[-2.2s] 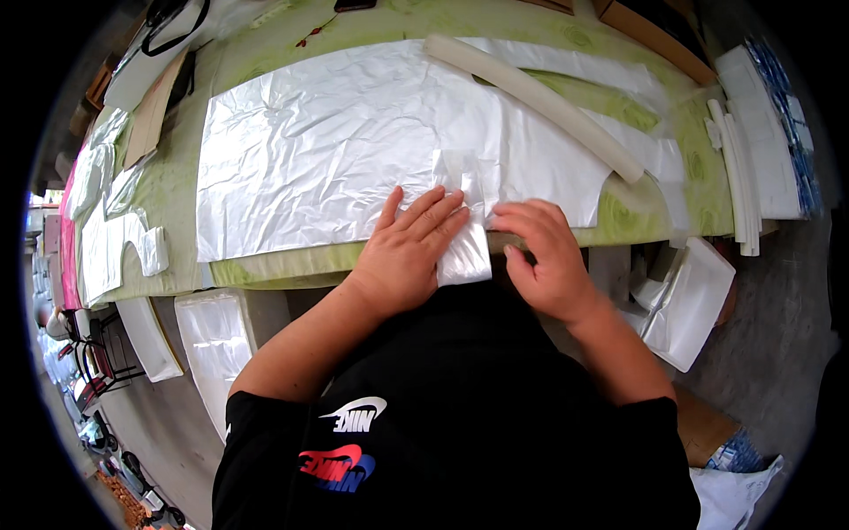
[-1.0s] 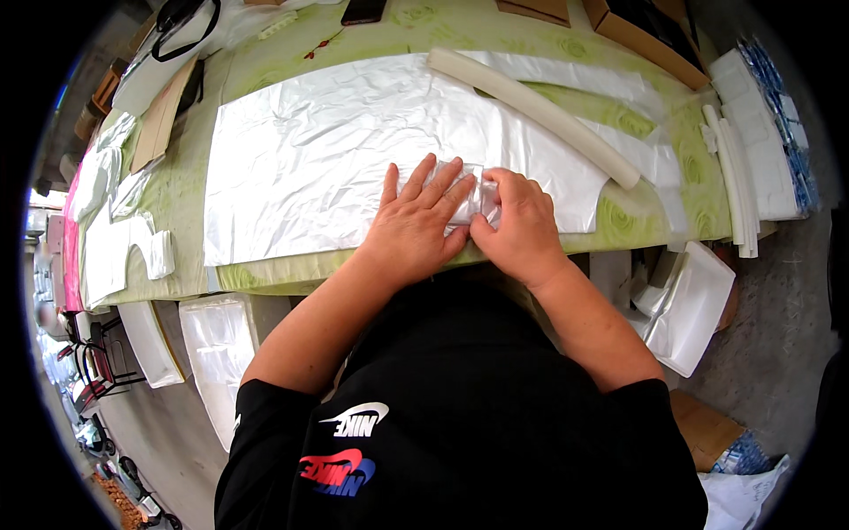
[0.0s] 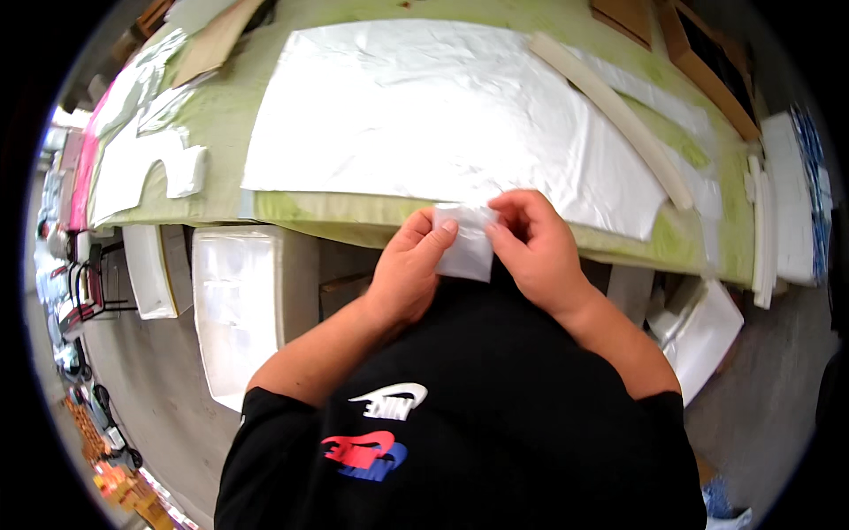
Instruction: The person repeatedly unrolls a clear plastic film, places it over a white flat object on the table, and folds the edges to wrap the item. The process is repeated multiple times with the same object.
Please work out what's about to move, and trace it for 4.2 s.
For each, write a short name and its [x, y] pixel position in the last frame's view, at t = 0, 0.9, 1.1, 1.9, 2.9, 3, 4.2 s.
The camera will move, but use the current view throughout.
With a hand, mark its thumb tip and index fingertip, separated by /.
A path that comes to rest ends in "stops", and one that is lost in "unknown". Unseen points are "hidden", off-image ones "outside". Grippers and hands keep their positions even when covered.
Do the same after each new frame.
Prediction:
long cream rolling tube: [621, 113] [621, 113] [621, 113] [625, 138] [540, 158] stops
thin translucent plastic bag: [464, 241] [198, 165] [194, 162] stops
thin translucent plastic bag: [464, 117] [464, 117] [464, 117] [464, 117] [484, 131] stops
left hand: [453, 224]/[464, 216] [184, 166]/[187, 155] [196, 152]/[170, 142] [556, 183]/[575, 142] [612, 209]/[607, 197] [613, 206]/[606, 196] [608, 214]/[607, 203]
right hand: [494, 232]/[496, 205] [477, 219]/[474, 205] [477, 222]/[473, 209] [660, 209]/[669, 171] [586, 280]/[592, 268] [588, 282]/[594, 269] [618, 265]/[630, 254]

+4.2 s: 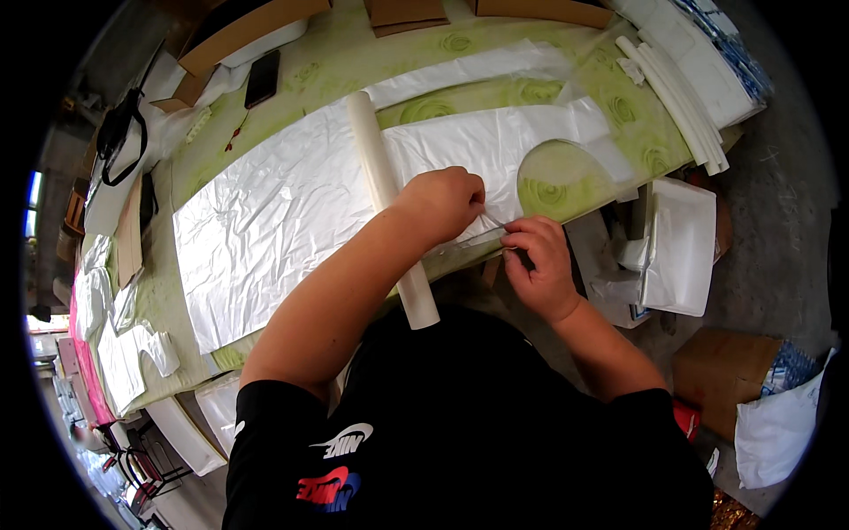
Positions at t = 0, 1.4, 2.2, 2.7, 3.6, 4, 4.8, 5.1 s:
long cream rolling tube: [389, 205] [389, 205] [389, 205] [389, 205] [343, 226] [307, 238] stops
thin translucent plastic bag: [348, 205] [347, 197] [357, 200] [349, 201] [347, 202] [334, 207] [339, 199] [332, 197]
left hand: [475, 211]/[472, 201] [452, 185]/[448, 183] [268, 169]/[261, 159] [327, 213]/[318, 182] [352, 206]/[350, 195] [313, 264]/[301, 230] [331, 276]/[323, 251] [309, 276]/[291, 259]
right hand: [508, 253]/[507, 239] [485, 214]/[474, 196] [497, 148]/[504, 112] [510, 143]/[510, 119] [393, 231]/[379, 201] [349, 151]/[359, 113] [344, 167]/[348, 133] [295, 230]/[275, 193]

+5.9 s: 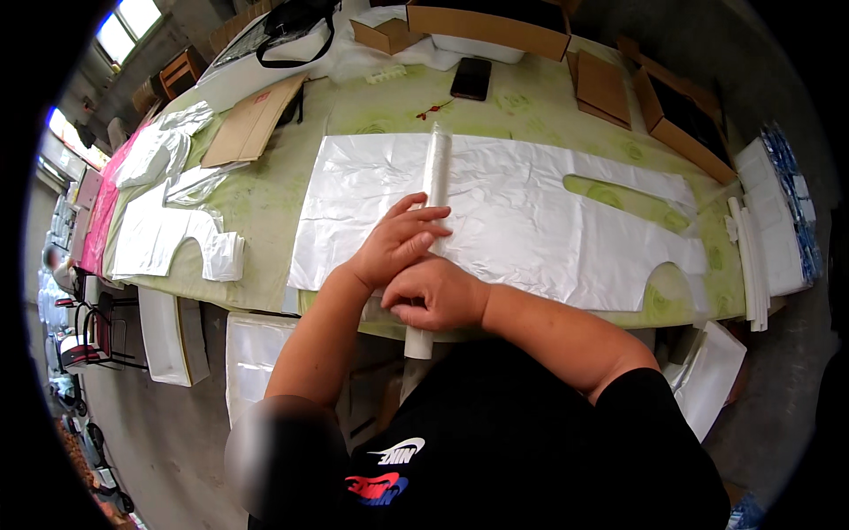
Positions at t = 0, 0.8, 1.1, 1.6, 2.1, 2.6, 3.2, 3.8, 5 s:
long cream rolling tube: [428, 238] [334, 219] [297, 217] [450, 247] [510, 261] [525, 276] [578, 337] [629, 366] [591, 219]
thin translucent plastic bag: [428, 215] [338, 202] [303, 192] [447, 209] [503, 242] [516, 253] [517, 260] [521, 273] [528, 305]
left hand: [431, 240]/[442, 231] [368, 259]/[341, 212] [310, 238]/[277, 206] [464, 233]/[416, 189] [530, 216]/[519, 202] [477, 172]/[469, 172] [475, 184]/[465, 173] [501, 224]/[509, 186] [508, 314]/[521, 283]
right hand: [403, 313]/[396, 309] [453, 359]/[444, 355] [470, 353]/[464, 349] [469, 331]/[468, 265] [527, 349]/[536, 283] [555, 362]/[563, 305] [606, 427]/[617, 374] [637, 436]/[650, 409] [548, 323]/[534, 302]

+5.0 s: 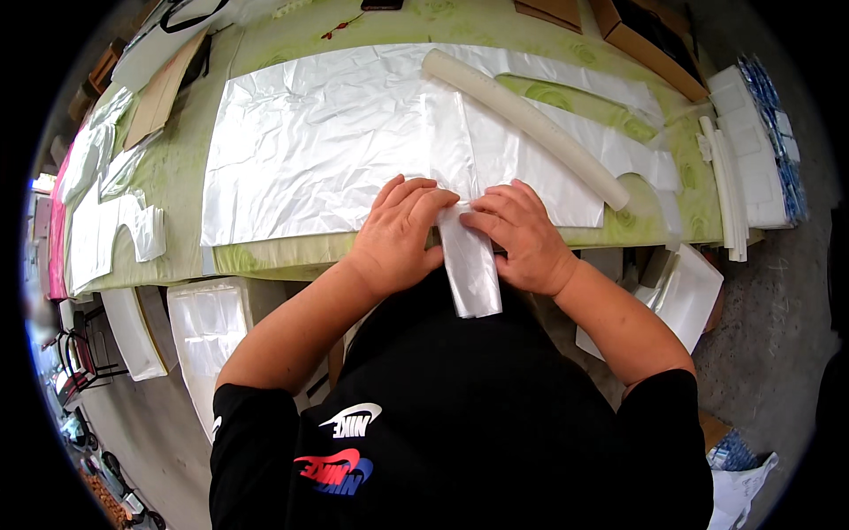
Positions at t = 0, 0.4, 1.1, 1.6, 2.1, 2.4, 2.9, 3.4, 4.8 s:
thin translucent plastic bag: [462, 225] [457, 162] [462, 176] [482, 212] [481, 187] [490, 191] [466, 199] [365, 274] [152, 230]
left hand: [440, 238]/[450, 200] [439, 213]/[429, 154] [467, 241]/[472, 174] [440, 231]/[469, 205] [454, 192]/[446, 187] [478, 209]/[489, 159] [426, 284]/[428, 267] [364, 248]/[385, 237] [146, 239]/[146, 225]
right hand: [490, 244]/[468, 220] [470, 183]/[479, 189] [471, 217]/[477, 192] [505, 240]/[497, 217] [497, 199]/[507, 205] [500, 203]/[505, 183] [470, 205]/[476, 169] [411, 288]/[417, 255] [313, 257]/[304, 250]

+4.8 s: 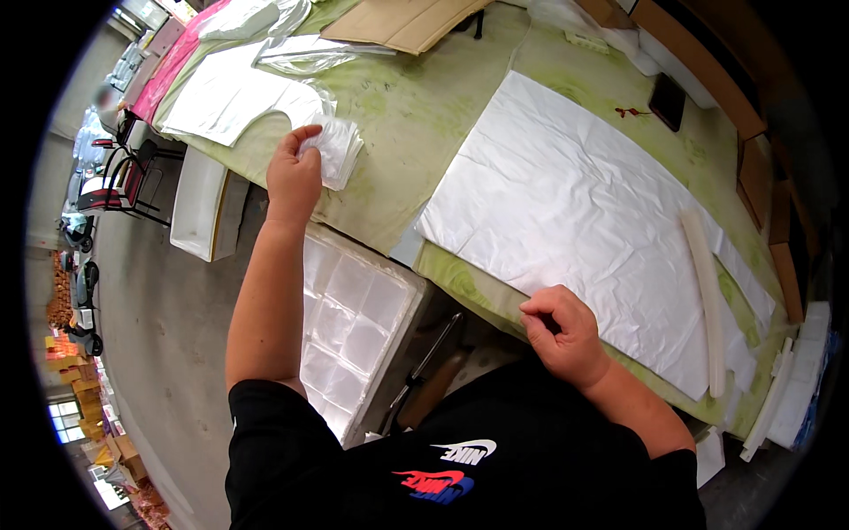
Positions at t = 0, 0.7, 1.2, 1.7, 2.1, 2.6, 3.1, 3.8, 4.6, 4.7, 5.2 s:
long cream rolling tube: [711, 299] [711, 299] [711, 299] [711, 299] [705, 301] [685, 319] [682, 324] [682, 324] [667, 307] [664, 306] [655, 298]
thin translucent plastic bag: [332, 148] [351, 152] [386, 181] [377, 167] stops
thin translucent plastic bag: [597, 219] [597, 219] [597, 219] [597, 219] [597, 219] [597, 219] [587, 241] [595, 238] [560, 217] [558, 217] [596, 236]
left hand: [311, 150]/[317, 133] [353, 171]/[329, 124] [367, 183]/[364, 165] [380, 189]/[383, 172] [398, 220]/[402, 200] [695, 361]/[710, 354] [684, 372]/[683, 362] [693, 369]/[694, 365] [604, 217]/[602, 169] [599, 212]/[603, 166] [642, 311]/[673, 274]
right hand: [528, 319]/[528, 310] [524, 327]/[525, 319] [521, 330]/[522, 322] [522, 330]/[523, 322] [690, 351]/[709, 331] [650, 379]/[674, 351] [672, 411]/[683, 404] [717, 360]/[726, 349] [649, 394]/[663, 379] [644, 394]/[658, 380] [620, 395]/[639, 376]

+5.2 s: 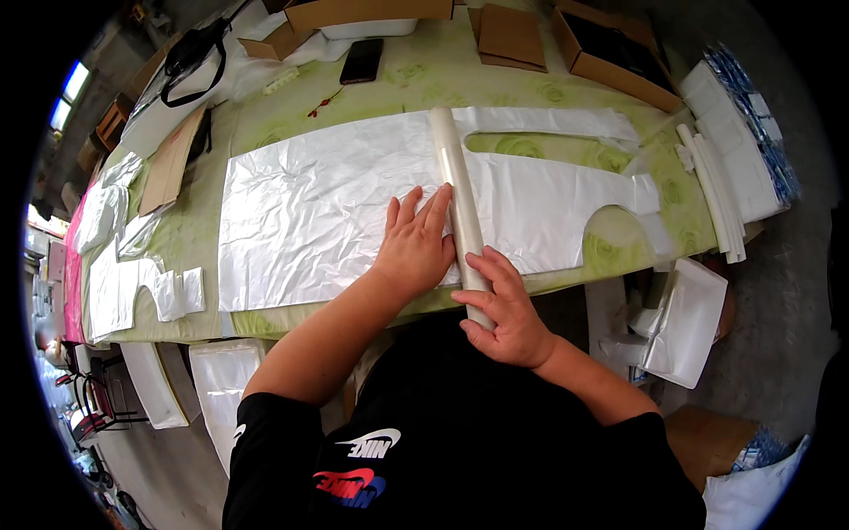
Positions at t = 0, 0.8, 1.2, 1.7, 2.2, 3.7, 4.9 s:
long cream rolling tube: [463, 215] [388, 226] [388, 227] [389, 223] [349, 231] [229, 235] [457, 251]
thin translucent plastic bag: [411, 205] [396, 203] [401, 199] [400, 194] [367, 197] [240, 199] [437, 228]
left hand: [444, 238]/[442, 186] [394, 260]/[398, 218] [383, 265]/[386, 223] [323, 260]/[321, 242] [332, 233]/[339, 230] [241, 238]/[209, 210] [391, 166]/[391, 149]
right hand: [466, 324]/[456, 296] [423, 209]/[426, 171] [393, 170]/[396, 131] [353, 273]/[341, 252] [332, 310]/[324, 309] [382, 347]/[368, 340] [500, 326]/[492, 271]

